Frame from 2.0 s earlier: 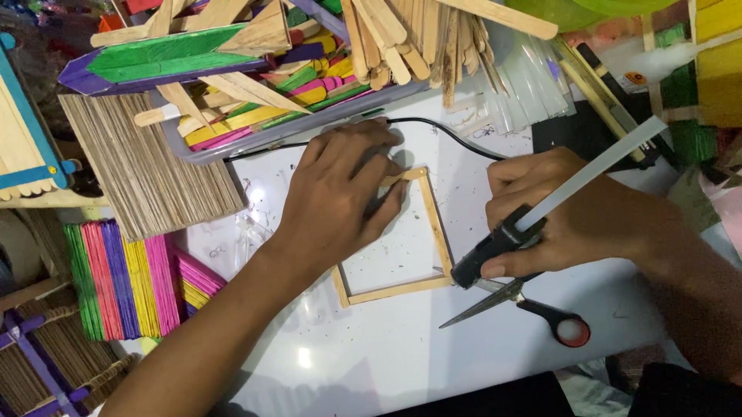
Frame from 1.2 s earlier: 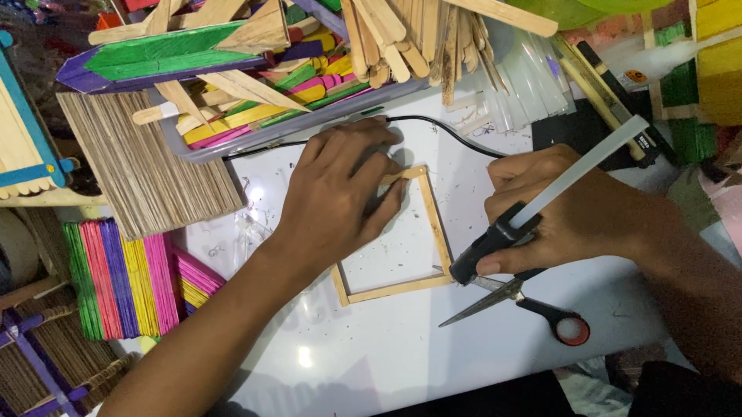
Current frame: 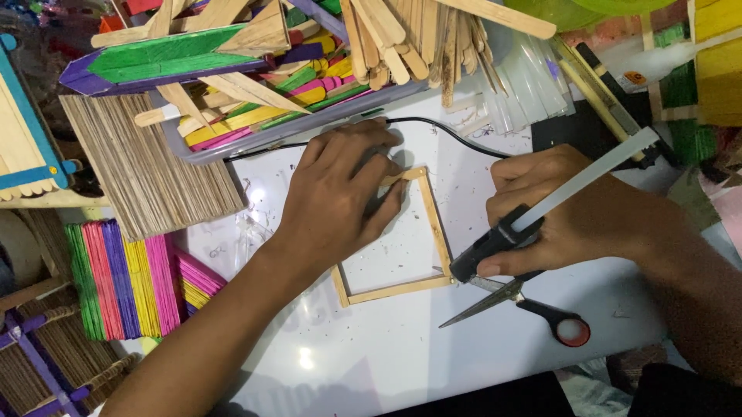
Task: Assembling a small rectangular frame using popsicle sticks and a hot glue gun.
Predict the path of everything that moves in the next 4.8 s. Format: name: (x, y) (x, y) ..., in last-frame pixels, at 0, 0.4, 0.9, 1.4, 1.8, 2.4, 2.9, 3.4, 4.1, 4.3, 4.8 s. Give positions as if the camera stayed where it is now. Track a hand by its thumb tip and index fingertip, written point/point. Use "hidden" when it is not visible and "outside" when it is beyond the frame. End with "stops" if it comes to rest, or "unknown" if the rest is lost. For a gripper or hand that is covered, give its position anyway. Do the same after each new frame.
black hot glue gun: (496, 243) (499, 245) (498, 246) (513, 216) (546, 156) (454, 230) (487, 258) stops
square popsicle stick frame: (387, 236) (388, 237) (388, 237) (388, 237) (377, 242) (406, 309) (448, 318) (492, 287) (478, 247) (468, 243) (475, 250)
plain wooden popsicle stick: (495, 13) (495, 13) (495, 13) (495, 13) (495, 13) (495, 13) (495, 13) outside (450, 197) (442, 186) (454, 146)
left hand: (401, 177)/(387, 169) (402, 177)/(387, 168) (403, 177)/(388, 168) (401, 179)/(389, 170) (407, 195)/(396, 187) (405, 277)/(398, 251) (379, 261)/(415, 250) (367, 266)/(416, 253) (357, 251)/(388, 203) (357, 246)/(385, 157) (350, 236)/(378, 163)
right hand: (483, 275)/(501, 235) (482, 280)/(499, 237) (482, 280)/(501, 239) (508, 242)/(504, 213) (526, 179)/(523, 172) (515, 216)/(450, 191) (507, 60)/outside outside (574, 192)/(550, 151) (552, 185)/(534, 143) (541, 147)/(544, 120)

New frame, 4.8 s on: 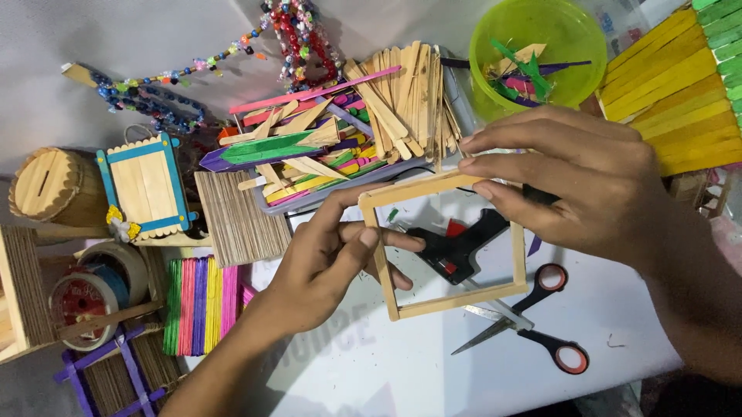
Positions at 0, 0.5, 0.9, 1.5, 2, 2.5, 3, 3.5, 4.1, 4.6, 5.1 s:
left hand: (371, 235)/(388, 198) (371, 234)/(387, 199) (371, 234)/(388, 200) (372, 234)/(388, 201) (377, 228)/(388, 190) (378, 226)/(372, 203) (367, 220)/(380, 200) (351, 221)/(381, 197) (345, 218)/(382, 207) (358, 221)/(377, 217) (360, 222)/(379, 212)
right hand: (474, 182)/(469, 167) (472, 182)/(469, 167) (470, 179)/(467, 166) (470, 175)/(469, 164) (465, 181)/(462, 171) (461, 187)/(459, 179) (460, 189)/(459, 185) stops

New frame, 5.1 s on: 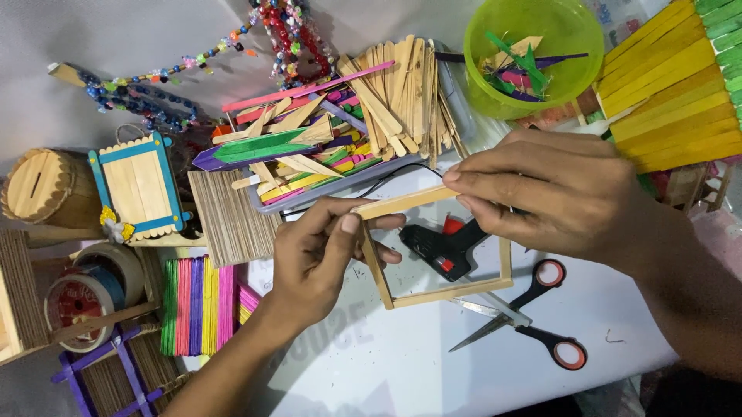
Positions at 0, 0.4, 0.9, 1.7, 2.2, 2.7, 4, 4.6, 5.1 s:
square popsicle stick frame: (434, 243) (434, 227) (437, 225) (434, 226) (429, 215) (425, 209) (436, 213) (439, 213) (451, 256)
plain wooden popsicle stick: (422, 197) (425, 193) (427, 192) (427, 194) (426, 202) (425, 212) (437, 215) (437, 209) (423, 241)
left hand: (354, 221)/(374, 211) (342, 221)/(364, 208) (344, 221)/(364, 207) (343, 219)/(362, 205) (350, 230)/(355, 201) (354, 239)/(346, 218) (364, 247)/(351, 228) (361, 240)/(354, 217) (410, 261)/(412, 240)
right hand: (459, 190)/(457, 183) (522, 189)/(501, 146) (508, 182)/(507, 157) (510, 183)/(508, 152) (507, 193)/(509, 160) (507, 199)/(498, 168) (517, 187)/(506, 166) (518, 186)/(509, 164) (471, 227)/(461, 208)

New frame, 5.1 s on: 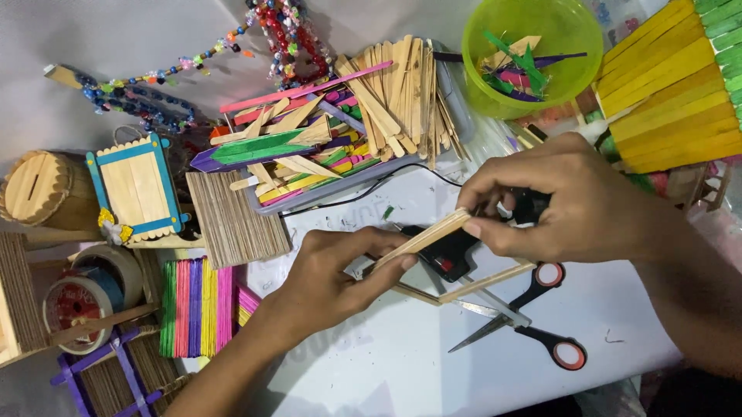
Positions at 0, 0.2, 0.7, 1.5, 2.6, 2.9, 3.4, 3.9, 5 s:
black hot glue gun: (449, 248) (449, 248) (449, 248) (449, 248) (462, 237) (555, 164) (503, 195) (481, 208) (481, 209)
square popsicle stick frame: (450, 257) (454, 260) (454, 273) (427, 269) (395, 289) (408, 271) (410, 272) (399, 272) (393, 275)
plain wooden popsicle stick: (422, 242) (423, 244) (422, 258) (382, 229) (367, 236) (386, 226) (396, 227) (398, 228) (401, 232)
left hand: (409, 263)/(410, 242) (411, 266)/(410, 245) (427, 273)/(416, 251) (394, 229)/(380, 223) (381, 240)/(383, 219) (390, 233)/(393, 206) (393, 232)/(386, 225) (401, 229)/(396, 221) (404, 235)/(400, 228)
right hand: (469, 228)/(460, 210) (465, 229)/(456, 211) (439, 243)/(438, 237) (432, 247)/(420, 227) (499, 240)/(457, 214) (529, 181)/(523, 161) (502, 213)/(495, 181) (480, 243)/(478, 206) (482, 242)/(481, 215)

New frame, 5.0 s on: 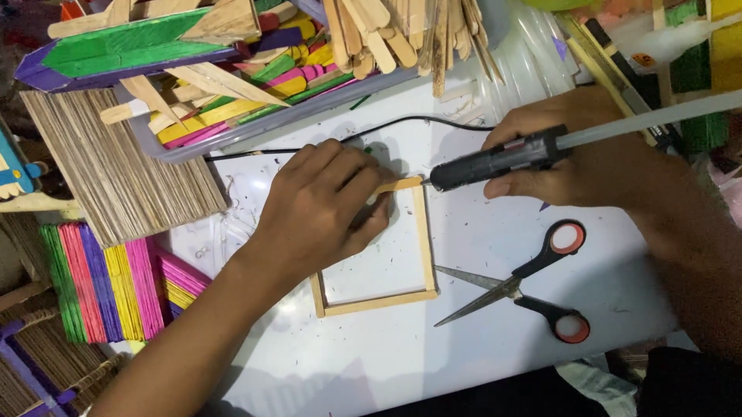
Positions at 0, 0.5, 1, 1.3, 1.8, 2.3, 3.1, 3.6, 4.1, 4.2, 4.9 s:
black hot glue gun: (499, 160) (496, 156) (493, 160) (491, 159) (492, 156) (491, 156) (490, 153) stops
right hand: (486, 196)/(488, 158) (484, 188)/(490, 153) (481, 198)/(492, 153) (478, 196)/(493, 149) (475, 189)/(490, 143) (474, 192)/(487, 144) (476, 185)/(497, 143) (475, 187)/(496, 142) stops

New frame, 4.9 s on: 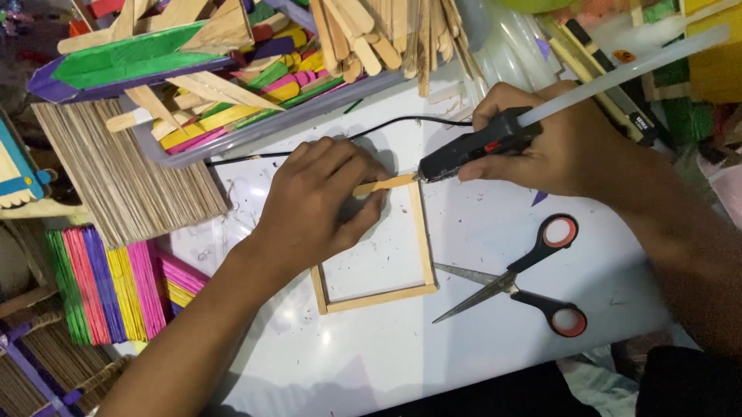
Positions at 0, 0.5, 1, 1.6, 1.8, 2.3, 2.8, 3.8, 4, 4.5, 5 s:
black hot glue gun: (479, 146) (478, 144) (478, 146) (479, 146) (482, 145) (485, 142) (480, 149) (490, 139) (487, 142) (581, 106) (487, 198)
square popsicle stick frame: (368, 243) (367, 244) (367, 242) (368, 241) (367, 240) (367, 240) (367, 241) (366, 241) (366, 241) (368, 241) (361, 227)
plain wooden popsicle stick: (365, 188) (365, 189) (365, 188) (364, 187) (364, 187) (364, 188) (365, 187) (363, 188) (363, 188) (361, 187) (354, 173)
left hand: (380, 188)/(374, 180) (379, 189)/(376, 181) (380, 188)/(376, 179) (380, 186)/(374, 179) (381, 186)/(375, 178) (381, 186)/(375, 178) (379, 186)/(377, 179) (379, 185)/(375, 180) (381, 185)/(377, 178) (382, 188)/(384, 173) (371, 170)/(362, 159)
right hand: (464, 183)/(480, 140) (465, 181)/(482, 139) (464, 187)/(481, 139) (464, 186)/(482, 134) (465, 183)/(487, 134) (472, 176)/(492, 137) (464, 189)/(483, 139) (485, 165)/(492, 132) (476, 171)/(488, 137) (627, 111)/(534, 124) (485, 231)/(454, 190)

